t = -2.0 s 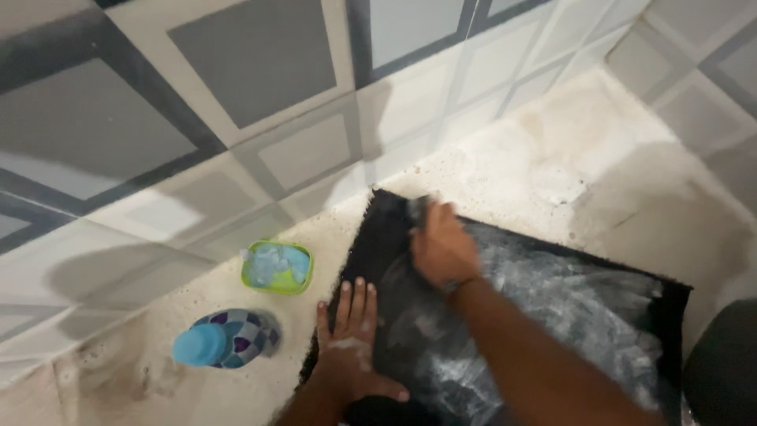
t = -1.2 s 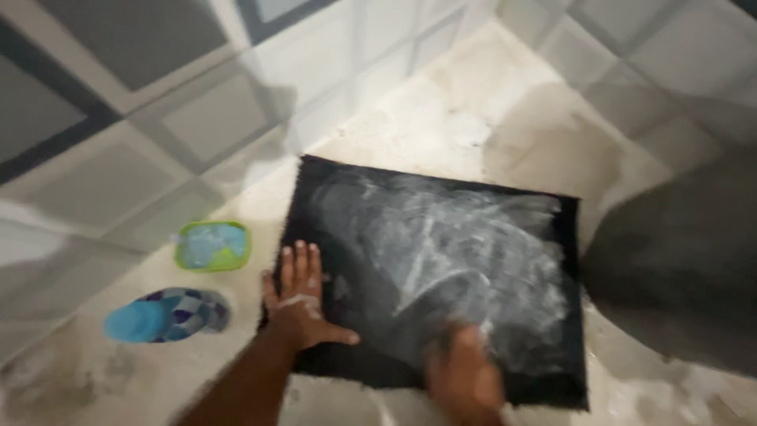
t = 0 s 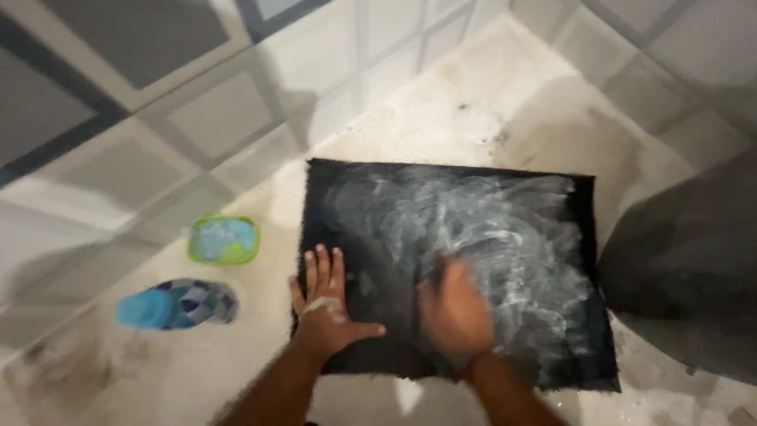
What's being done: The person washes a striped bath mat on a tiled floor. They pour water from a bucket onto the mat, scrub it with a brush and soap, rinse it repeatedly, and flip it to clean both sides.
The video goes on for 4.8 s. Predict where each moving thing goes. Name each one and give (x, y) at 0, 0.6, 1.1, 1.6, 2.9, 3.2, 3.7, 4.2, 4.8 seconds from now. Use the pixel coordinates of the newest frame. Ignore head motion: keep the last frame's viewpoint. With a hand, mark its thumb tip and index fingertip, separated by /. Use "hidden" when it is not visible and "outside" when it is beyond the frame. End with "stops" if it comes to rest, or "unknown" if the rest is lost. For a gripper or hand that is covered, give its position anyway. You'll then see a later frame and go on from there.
scrub brush: (435, 290) (342, 368) (338, 304) (374, 203) (456, 253) (477, 269) (487, 228) (500, 205) (485, 332)
left hand: (381, 336)/(332, 252) (315, 373)/(297, 321) (306, 381)/(294, 317) (304, 382)/(294, 318) (310, 365)/(296, 310) (327, 354)/(313, 303) (397, 326)/(371, 224) stops
right hand: (424, 283)/(451, 252) (361, 348)/(364, 307) (337, 314)/(329, 277) (366, 209)/(386, 199) (449, 263)/(454, 234) (466, 280)/(478, 248) (475, 230)/(496, 206) (491, 216)/(517, 194) (466, 343)/(494, 307)

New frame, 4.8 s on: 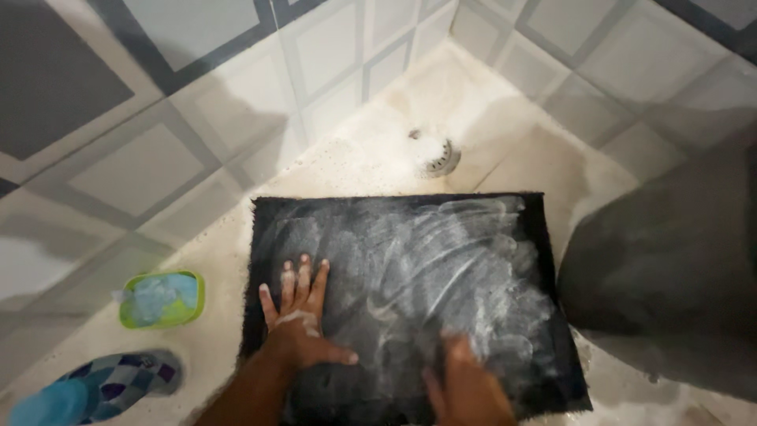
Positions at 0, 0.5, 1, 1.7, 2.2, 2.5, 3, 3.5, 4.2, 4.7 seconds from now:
scrub brush: (442, 359) (439, 380) (462, 320) (467, 250) (453, 223) (430, 218) (403, 194) (285, 212) (487, 201) (511, 283)
right hand: (425, 372)/(449, 331) (457, 389)/(480, 357) (470, 327)/(465, 289) (456, 258)/(477, 236) (437, 226)/(462, 198) (418, 224)/(437, 191) (388, 198)/(417, 174) (285, 223)/(289, 185) (469, 198)/(497, 183) (497, 283)/(522, 253)

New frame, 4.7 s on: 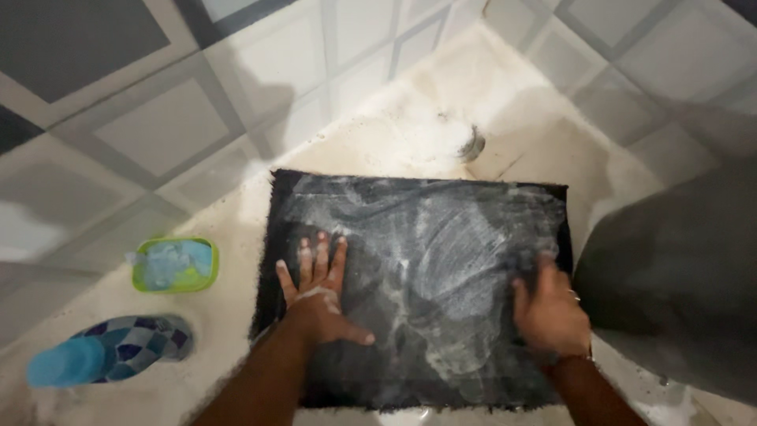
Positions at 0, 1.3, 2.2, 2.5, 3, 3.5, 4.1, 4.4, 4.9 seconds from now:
scrub brush: (532, 284) (528, 258) (507, 392) (542, 421) outside outside outside stops
left hand: (366, 350)/(336, 241) (370, 355)/(334, 243) (325, 396)/(333, 339) (379, 418)/(369, 315) outside/(734, 404) outside/(595, 398) outside/(651, 398) outside/(749, 402) outside/(647, 348)
right hand: (516, 282)/(547, 253) (504, 269)/(541, 242) (494, 384)/(516, 363) (546, 374)/(520, 367) outside/(707, 361) (651, 393)/(617, 394) outside outside outside

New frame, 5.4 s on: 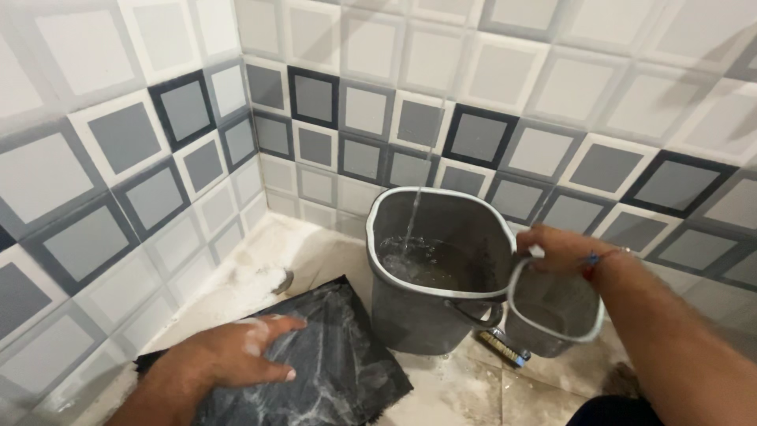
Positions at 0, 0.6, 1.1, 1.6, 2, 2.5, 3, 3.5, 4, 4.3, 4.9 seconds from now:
grey plastic mug: (552, 308) (458, 232) (446, 277) (427, 288) (447, 276) (446, 207) (361, 244) (351, 297) (349, 282) (347, 284) (357, 230)
left hand: (289, 377)/(300, 324) (296, 378)/(312, 327) (271, 388)/(283, 344) (271, 361)/(271, 295) (282, 314)/(256, 256) (257, 315)/(241, 270) (216, 359)/(187, 280) (198, 395)/(199, 318) (190, 400)/(194, 334) (194, 399)/(199, 334) (225, 381)/(233, 316)
right hand: (529, 269)/(512, 254) (479, 212)/(478, 191) (442, 262)/(445, 265) (432, 286)/(440, 281) (463, 264)/(477, 264) (475, 189)/(475, 207) (379, 211)/(382, 226) (326, 264)/(351, 266) (324, 262)/(350, 252) (315, 270)/(340, 255) (336, 222)/(362, 211)

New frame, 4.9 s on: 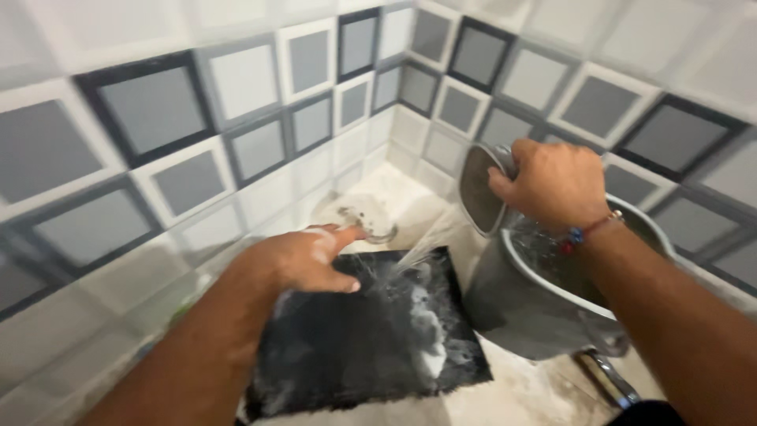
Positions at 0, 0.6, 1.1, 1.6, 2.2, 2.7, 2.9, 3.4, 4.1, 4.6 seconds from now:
grey plastic mug: (503, 192) (562, 268) (517, 269) (526, 270) (566, 200) (467, 361) (479, 377) (476, 329) (552, 237) (545, 214)
left hand: (351, 289)/(364, 235) (362, 294)/(373, 241) (339, 302)/(352, 252) (343, 298)/(354, 254) (355, 306)/(371, 251) (335, 313)/(349, 254) (338, 315)/(351, 258) (338, 309)/(353, 256) (363, 306)/(382, 242) (370, 303)/(395, 236)
right hand: (492, 176)/(522, 172) (541, 237)/(563, 243) (511, 275)/(527, 285) (553, 270)/(552, 283) (625, 168)/(641, 182) (486, 312)/(494, 330) (475, 336)/(487, 355) (471, 282)/(497, 297) (529, 196)/(555, 181) (512, 215)/(530, 191)

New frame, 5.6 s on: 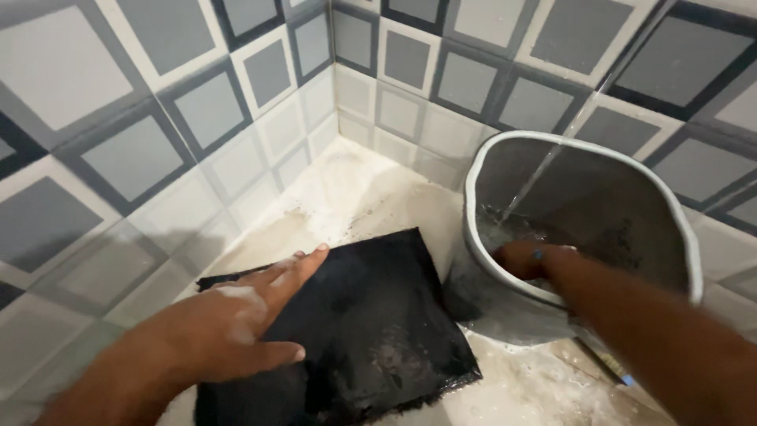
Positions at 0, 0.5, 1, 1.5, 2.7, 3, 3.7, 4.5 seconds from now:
grey plastic mug: (521, 206) (522, 206) (476, 164) (373, 324) (320, 353) (421, 212) (536, 255) (496, 254)
left hand: (295, 354)/(315, 246) (280, 368)/(305, 243) (250, 393)/(258, 246) outside/(126, 276) outside/(159, 289) (236, 399)/(245, 266) (281, 369)/(305, 258) (278, 368)/(304, 260)
right hand: (492, 265)/(498, 270) (570, 175)/(570, 189) (571, 73)/(577, 100) (352, 274)/(372, 289) (298, 372)/(329, 327) (401, 291)/(429, 258) (532, 258)/(549, 247) (516, 250)/(527, 270)

